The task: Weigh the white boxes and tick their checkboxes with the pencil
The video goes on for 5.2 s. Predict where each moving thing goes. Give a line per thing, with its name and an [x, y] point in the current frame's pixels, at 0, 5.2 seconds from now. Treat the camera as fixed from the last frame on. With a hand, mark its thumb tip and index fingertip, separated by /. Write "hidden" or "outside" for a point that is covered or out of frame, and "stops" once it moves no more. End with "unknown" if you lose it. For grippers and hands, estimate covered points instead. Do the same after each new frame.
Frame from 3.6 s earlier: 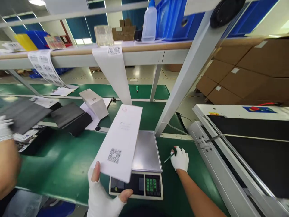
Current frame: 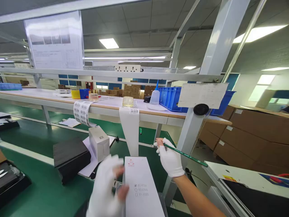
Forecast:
left hand: [124, 161]/[123, 149] outside/[34, 216]

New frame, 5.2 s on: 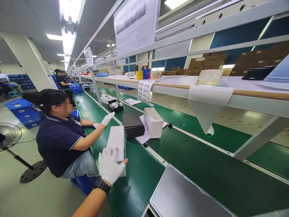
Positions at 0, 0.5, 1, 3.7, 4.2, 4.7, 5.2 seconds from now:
white box with QR code: [116, 146] [123, 153] [155, 179] hidden hidden [213, 176] [213, 176]
green pencil: hidden hidden outside [265, 159] [272, 161] outside [235, 114]
left hand: [125, 159]/[118, 149] [120, 169]/[107, 155] [141, 197]/[130, 162] unknown

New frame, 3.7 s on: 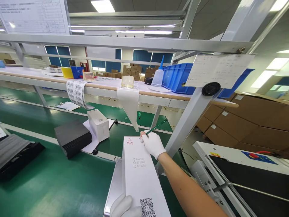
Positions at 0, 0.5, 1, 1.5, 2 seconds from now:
green pencil: [155, 128] [157, 128] [174, 136] [141, 107] [128, 105]
right hand: [142, 131]/[141, 138] [143, 131]/[143, 138] [154, 125]/[150, 130] [135, 96]/[136, 90] [127, 88]/[128, 91]

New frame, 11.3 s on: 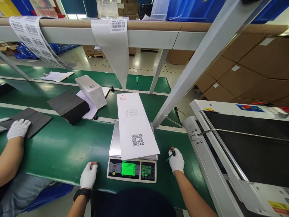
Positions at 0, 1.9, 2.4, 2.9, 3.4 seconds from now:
white box with QR code: [135, 125] hidden hidden [130, 120] [130, 120]
green pencil: [170, 157] [149, 82] [150, 82] [174, 81] [129, 54]
right hand: [170, 149]/[169, 148] [134, 90]/[135, 98] [135, 90]/[136, 97] [145, 76]/[143, 84] [126, 22]/[129, 22]

